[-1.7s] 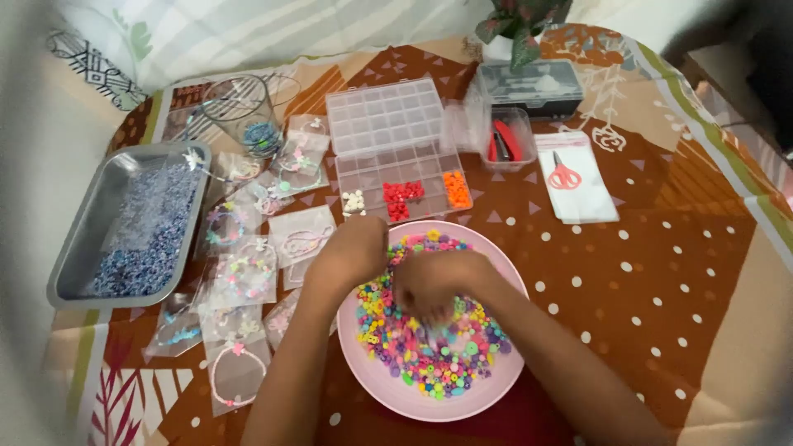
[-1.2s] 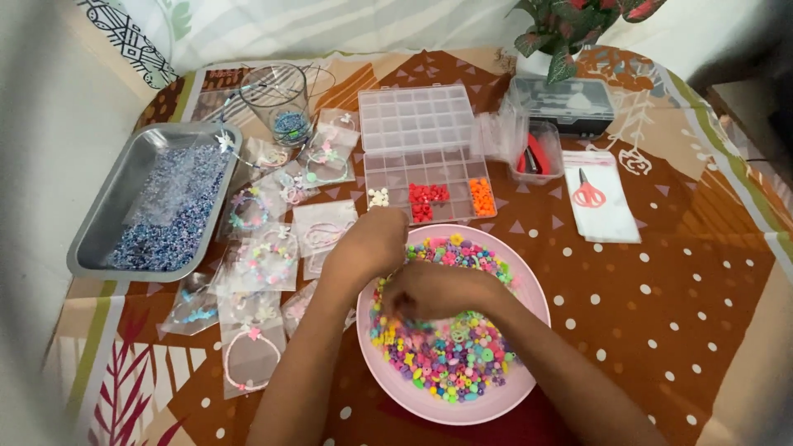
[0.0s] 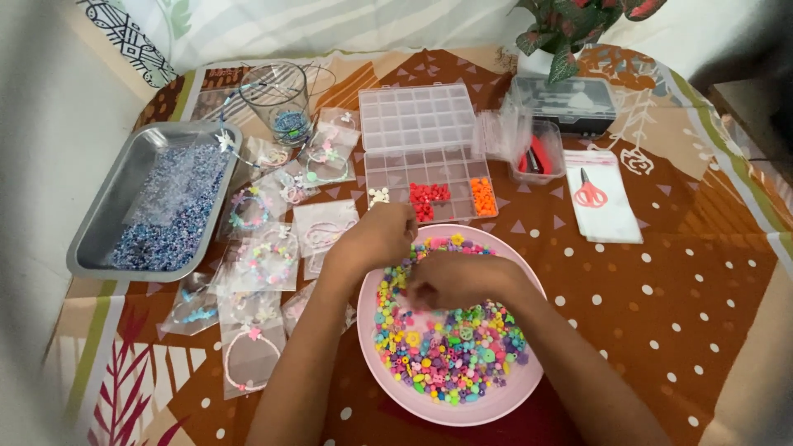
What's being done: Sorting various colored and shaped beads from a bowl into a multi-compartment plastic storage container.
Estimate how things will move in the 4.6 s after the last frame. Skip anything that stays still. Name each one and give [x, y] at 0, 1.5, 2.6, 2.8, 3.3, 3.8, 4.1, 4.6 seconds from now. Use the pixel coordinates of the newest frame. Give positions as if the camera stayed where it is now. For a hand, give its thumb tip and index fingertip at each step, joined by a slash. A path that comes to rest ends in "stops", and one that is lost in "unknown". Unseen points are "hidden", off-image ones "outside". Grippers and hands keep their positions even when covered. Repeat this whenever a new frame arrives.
left hand: [406, 238]/[410, 241] [413, 259]/[414, 253] [407, 245]/[419, 238] [408, 243]/[418, 240] [416, 231]/[423, 230] [425, 259]/[429, 268] [421, 202]/[428, 198] [427, 182]/[434, 175]
right hand: [424, 307]/[411, 303] [432, 258]/[428, 253] [419, 290]/[410, 294] [431, 291]/[429, 291] [467, 240]/[462, 243] [518, 161]/[525, 143] [510, 153]/[520, 141] [532, 132]/[529, 135]

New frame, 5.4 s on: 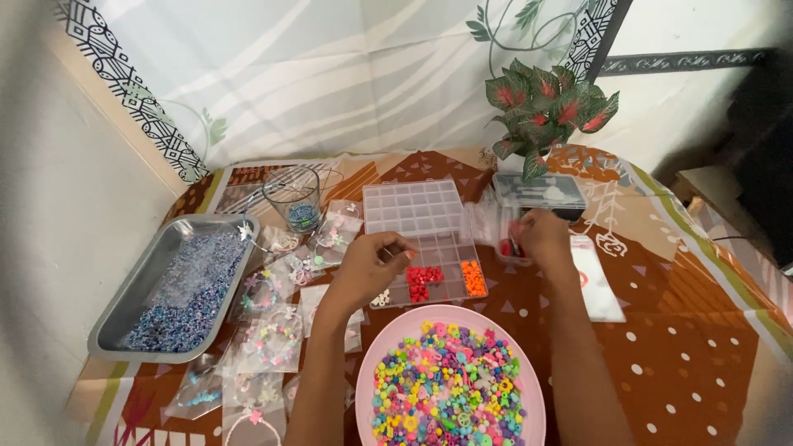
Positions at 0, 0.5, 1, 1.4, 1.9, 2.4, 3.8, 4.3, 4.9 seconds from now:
red stapler: [509, 245] [514, 237] [520, 228] [526, 219] [519, 302] stops
right hand: [523, 230]/[520, 232] [505, 240]/[515, 229] [509, 241]/[522, 235] [520, 224]/[542, 211] [531, 305]/[523, 288] [495, 239]/[501, 231] [536, 203]/[529, 220] [510, 228]/[523, 243] [559, 205]/[551, 190]

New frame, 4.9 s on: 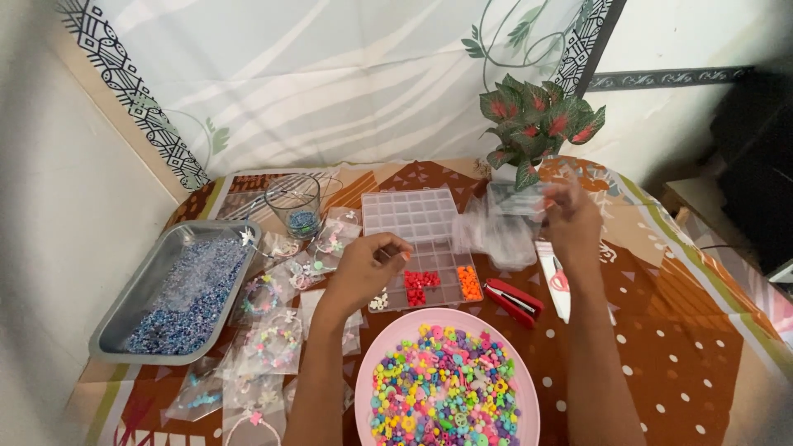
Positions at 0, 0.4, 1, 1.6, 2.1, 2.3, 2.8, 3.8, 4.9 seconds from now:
small clear plastic bag: [558, 188] [464, 237] [442, 230] [441, 244] [442, 245] [444, 247] [445, 249] [428, 254] [392, 259]
left hand: [405, 259]/[413, 249] [476, 276]/[465, 227] [438, 242]/[438, 247] [445, 246]/[434, 241] [429, 231]/[430, 231] [441, 238]/[433, 234] [444, 241]/[449, 236] [425, 268]/[426, 255] [388, 250]/[384, 246]
right hand: [551, 211]/[543, 197] [473, 244]/[457, 230] [459, 228]/[453, 198] [456, 240]/[439, 208] [456, 241]/[453, 203] [449, 240]/[449, 199] [457, 254]/[446, 246] [455, 254]/[436, 269] [431, 281]/[425, 268]

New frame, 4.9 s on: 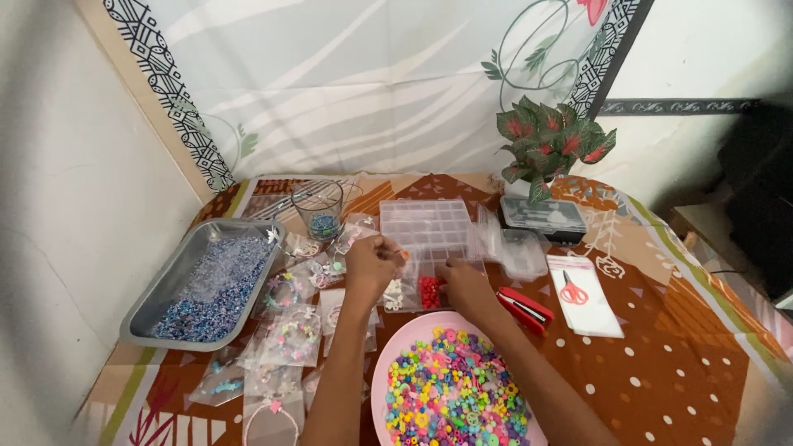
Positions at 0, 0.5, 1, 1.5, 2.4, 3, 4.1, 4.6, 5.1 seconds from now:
small clear plastic bag: [408, 266] [410, 267] [411, 271] [431, 272] [432, 270] [429, 264] [414, 256] stops
left hand: [404, 257]/[401, 253] [405, 261]/[402, 258] [405, 266]/[403, 261] [426, 268]/[425, 261] [428, 259]/[430, 249] [414, 256]/[424, 249] [411, 253]/[410, 248] stops
right hand: [442, 291]/[437, 278] [442, 290]/[437, 285] [442, 284]/[439, 286] [451, 229]/[442, 221] [441, 240]/[430, 241] [448, 231]/[431, 216] [444, 294]/[437, 284] [443, 293]/[441, 292] [444, 290]/[442, 291]

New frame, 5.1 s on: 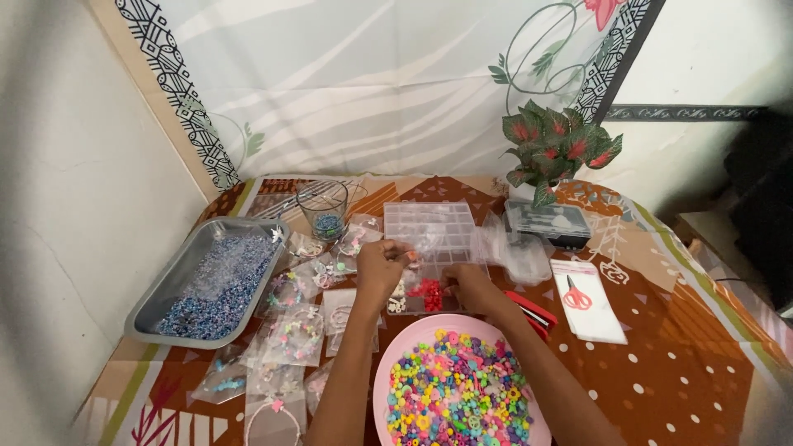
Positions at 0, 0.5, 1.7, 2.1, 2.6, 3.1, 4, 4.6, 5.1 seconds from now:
left hand: [413, 257]/[412, 246] [419, 259]/[414, 251] [435, 264]/[433, 252] [422, 255]/[420, 242] stops
right hand: [447, 292]/[445, 294] [446, 290]/[443, 290] [448, 238]/[436, 229] [465, 290]/[456, 288] [460, 288]/[460, 288] [448, 293]/[447, 293] stops

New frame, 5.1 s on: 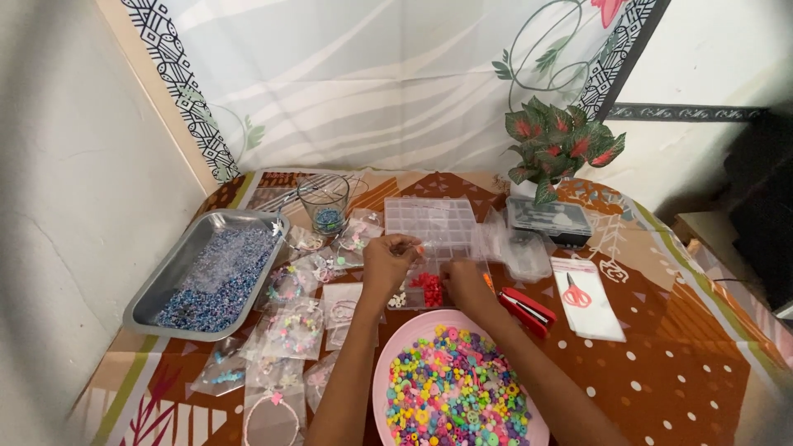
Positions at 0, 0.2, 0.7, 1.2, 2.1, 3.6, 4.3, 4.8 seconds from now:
small clear plastic bag: [424, 254] [425, 255] [434, 262] [427, 257] [440, 254] [415, 251] [412, 256] [434, 265]
left hand: [422, 251]/[421, 242] [422, 253]/[424, 244] [430, 261]/[435, 249] [423, 255]/[426, 243] [438, 262]/[439, 249] [411, 246]/[413, 236] [407, 252]/[411, 242] [431, 259]/[434, 251]
right hand: [445, 286]/[444, 285] [445, 284]/[446, 283] [446, 234]/[442, 232] [460, 282]/[460, 285] [469, 244]/[468, 239] [429, 291]/[427, 285] [435, 281]/[427, 279] [457, 230]/[450, 217]

